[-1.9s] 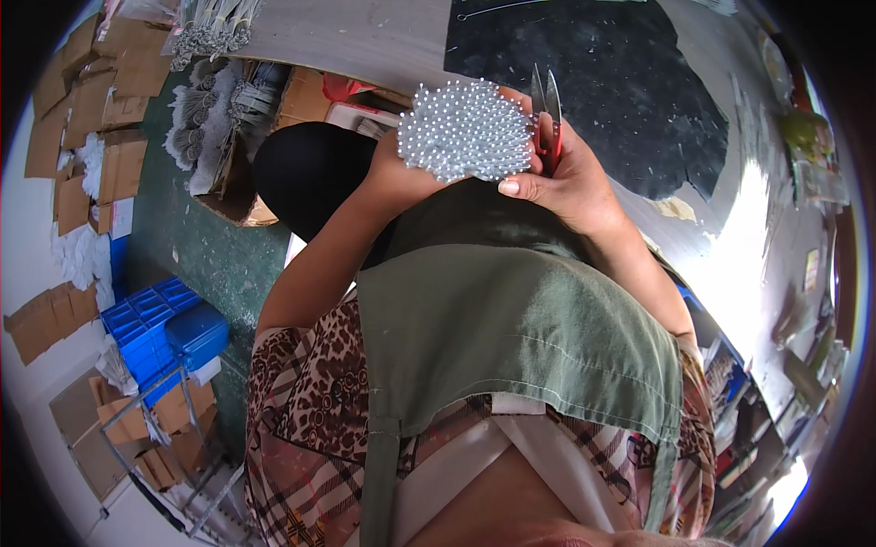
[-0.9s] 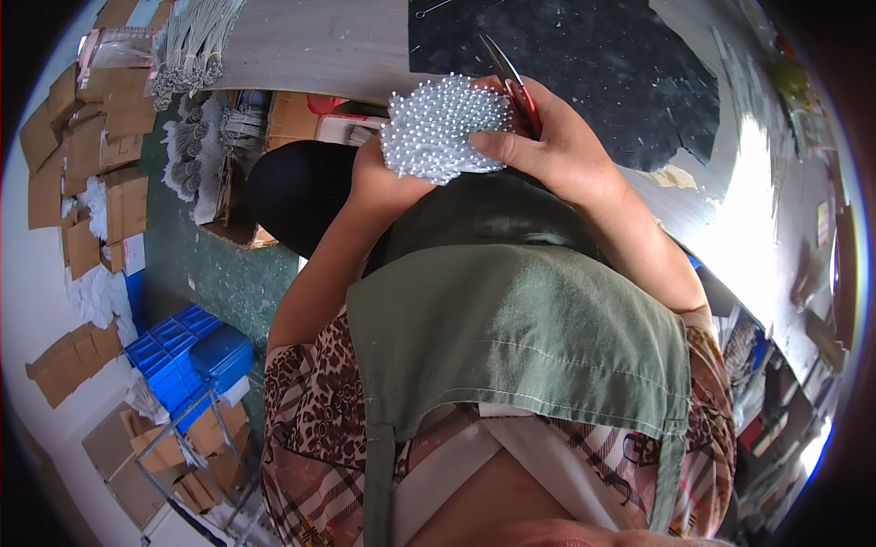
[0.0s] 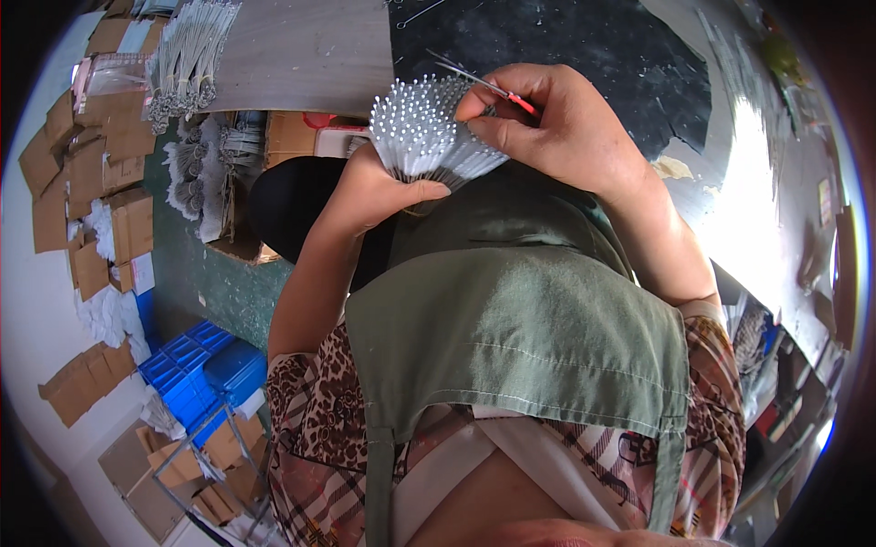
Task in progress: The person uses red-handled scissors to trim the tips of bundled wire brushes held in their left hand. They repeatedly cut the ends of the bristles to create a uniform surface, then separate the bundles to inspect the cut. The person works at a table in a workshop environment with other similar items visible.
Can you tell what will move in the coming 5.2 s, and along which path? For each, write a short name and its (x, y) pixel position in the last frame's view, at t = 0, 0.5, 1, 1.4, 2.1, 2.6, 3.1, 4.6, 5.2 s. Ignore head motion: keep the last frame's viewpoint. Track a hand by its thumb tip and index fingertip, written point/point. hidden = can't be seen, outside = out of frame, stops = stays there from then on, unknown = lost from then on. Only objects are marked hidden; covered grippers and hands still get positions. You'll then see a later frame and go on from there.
bundle of white wire brushes: (430, 131) (424, 131) (432, 130) (435, 150) (433, 157) (423, 159) (420, 157) (433, 147) (422, 158)
red-handled scissors: (498, 92) (493, 100) (519, 88) (515, 115) (508, 124) (501, 125) (500, 121) (505, 120) (496, 128)
left hand: (446, 188)/(435, 137) (445, 185)/(438, 126) (444, 186)/(436, 125) (465, 190)/(455, 131) (443, 167)/(448, 136) (460, 166)/(469, 131) (469, 170)/(476, 125) (457, 179)/(445, 137) (456, 162)/(465, 129)
right hand: (482, 128)/(473, 117) (473, 127)/(465, 110) (474, 187)/(477, 77) (467, 223)/(467, 91) (465, 221)/(464, 107) (459, 224)/(455, 109) (457, 212)/(455, 112) (467, 208)/(466, 123) (463, 218)/(451, 123)

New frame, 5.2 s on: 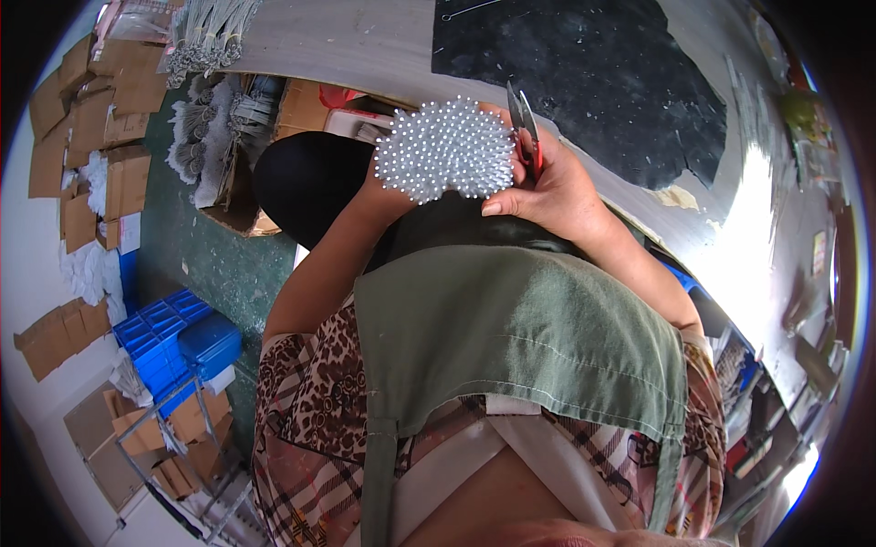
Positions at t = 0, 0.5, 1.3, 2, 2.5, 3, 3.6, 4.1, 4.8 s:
bundle of white wire brushes: (445, 149) (449, 139) (471, 143) (484, 160) (483, 162) (486, 149) (456, 145) (449, 136) (449, 110)
red-handled scissors: (526, 131) (528, 124) (589, 110) (549, 122) (534, 140) (707, 92) hidden (615, 79) (576, 79)
left hand: (478, 159)/(491, 129) (479, 180)/(485, 127) (471, 168)/(454, 123) (473, 179)/(456, 131) (476, 186)/(467, 135) (482, 190)/(475, 139) (461, 187)/(457, 127) (461, 180)/(465, 125) (467, 165)/(470, 111)
right hand: (481, 213)/(481, 119) (482, 203)/(493, 141) (536, 137)/(536, 122) (542, 138)/(542, 116) (536, 154)/(530, 131) (643, 87)/(640, 81) (792, 98)/(789, 95) (596, 93)/(578, 108) (535, 111)/(540, 111)

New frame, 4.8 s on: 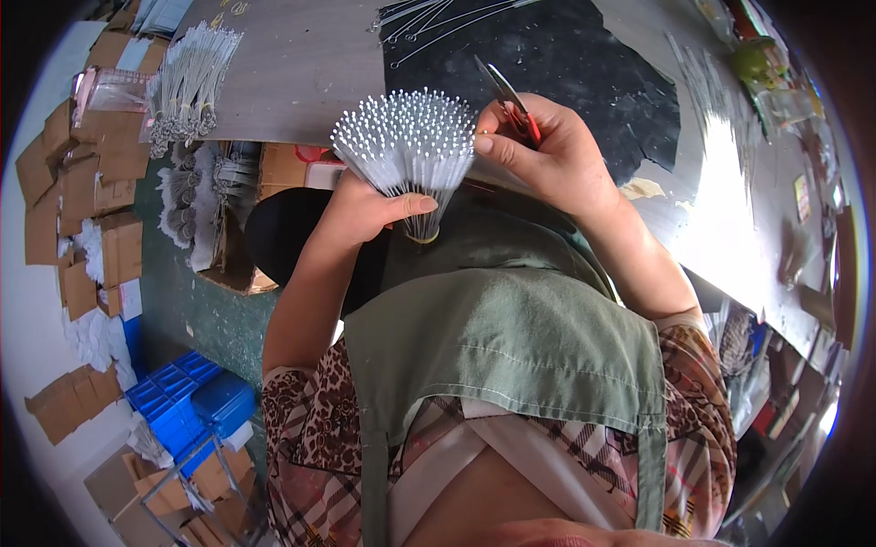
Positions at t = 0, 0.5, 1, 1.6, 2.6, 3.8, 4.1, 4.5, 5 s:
bundle of white wire brushes: (409, 155) (416, 156) (428, 168) (431, 171) (433, 190) (416, 144) (419, 132) (431, 125) (447, 133)
red-handled scissors: (513, 104) (673, 45) (751, 35) (533, 137) (503, 148) (502, 96) (509, 78) (521, 63) (533, 63)
left hand: (434, 203)/(429, 152) (437, 206)/(428, 154) (444, 216)/(431, 165) (447, 211)/(431, 165) (429, 201)/(410, 161) (444, 192)/(430, 141) (448, 183)/(437, 128) (462, 166)/(457, 112) (473, 173)/(471, 125)
right hand: (482, 143)/(486, 142) (640, 32)/(628, 31) (750, 57)/(755, 50) (509, 212)/(500, 140) (482, 228)/(462, 141) (465, 162)/(481, 133) (468, 141)/(487, 116) (476, 119)/(497, 100) (491, 103)/(490, 72)

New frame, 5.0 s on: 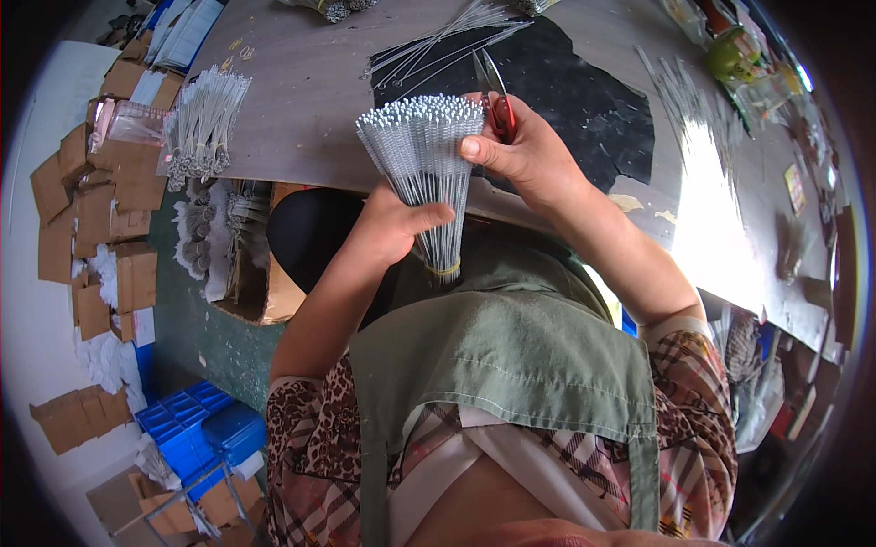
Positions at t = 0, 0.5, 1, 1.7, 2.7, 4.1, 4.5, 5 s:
bundle of white wire brushes: (427, 170) (433, 154) (441, 163) (442, 158) (441, 160) (448, 160) stops
red-handled scissors: (495, 98) (529, 33) (509, 58) (523, 64) (514, 64) (514, 67) (516, 63) (524, 69)
left hand: (454, 204)/(452, 160) (456, 173)/(460, 156) (461, 185)/(469, 166) (460, 183)/(473, 172) (458, 186)/(470, 166) (461, 197)/(470, 169) stops
right hand: (457, 139)/(462, 111) (503, 52)/(503, 64) (482, 90)/(488, 91) (496, 89)/(504, 95) (485, 94)/(494, 98) (491, 84)/(496, 106) (501, 85)/(492, 103) (502, 86)/(495, 102)

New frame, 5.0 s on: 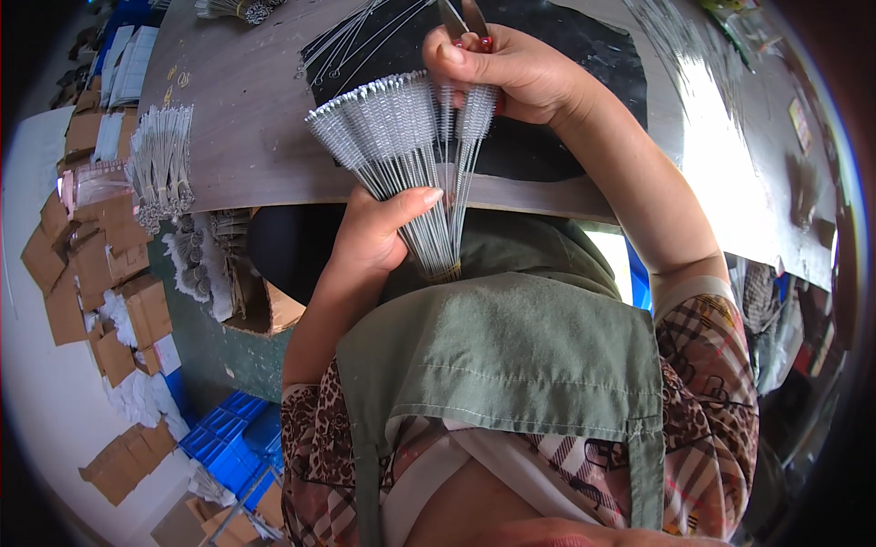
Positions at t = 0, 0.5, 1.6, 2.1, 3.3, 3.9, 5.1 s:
left hand: (432, 193)/(434, 153) (426, 196)/(433, 170) (426, 201)/(436, 159) (426, 197)/(431, 149) (418, 201)/(428, 155) stops
right hand: (442, 60)/(442, 78) (438, 69)/(442, 80) (435, 78)/(441, 80) (435, 88)/(430, 77) (424, 86)/(427, 82) (432, 93)/(426, 86) (441, 95)/(430, 81)

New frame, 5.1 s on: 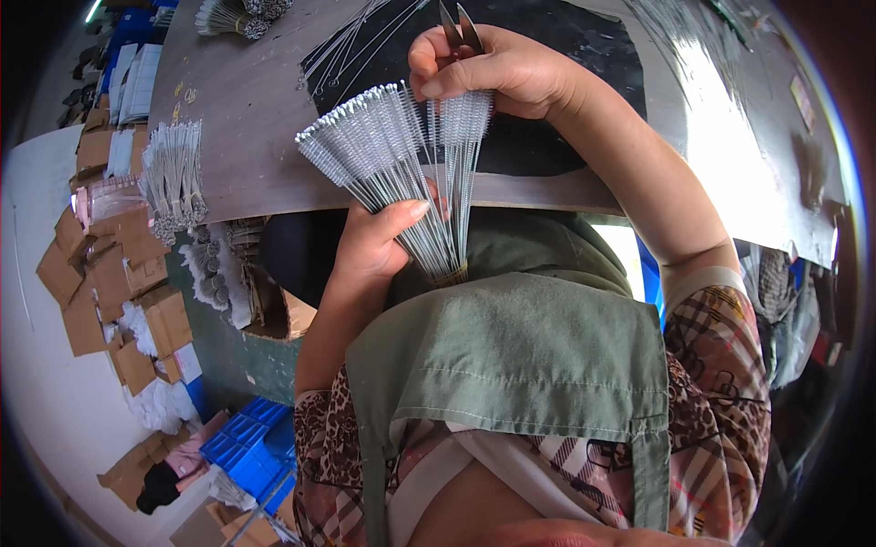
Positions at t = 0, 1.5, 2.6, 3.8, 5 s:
bundle of white wire brushes: (404, 171) (400, 174) (383, 167) (370, 164) (372, 155)
red-handled scissors: (463, 40) (455, 43) (456, 134) (410, 172) (414, 181)
left hand: (414, 206)/(424, 164) (409, 219)/(422, 166) (400, 210)/(411, 168) (390, 208)/(398, 165) (397, 212)/(405, 155)
right hand: (432, 97)/(421, 85) (416, 68)/(403, 84) (423, 164)/(423, 164) (444, 186)/(456, 240) (437, 202)/(443, 232)

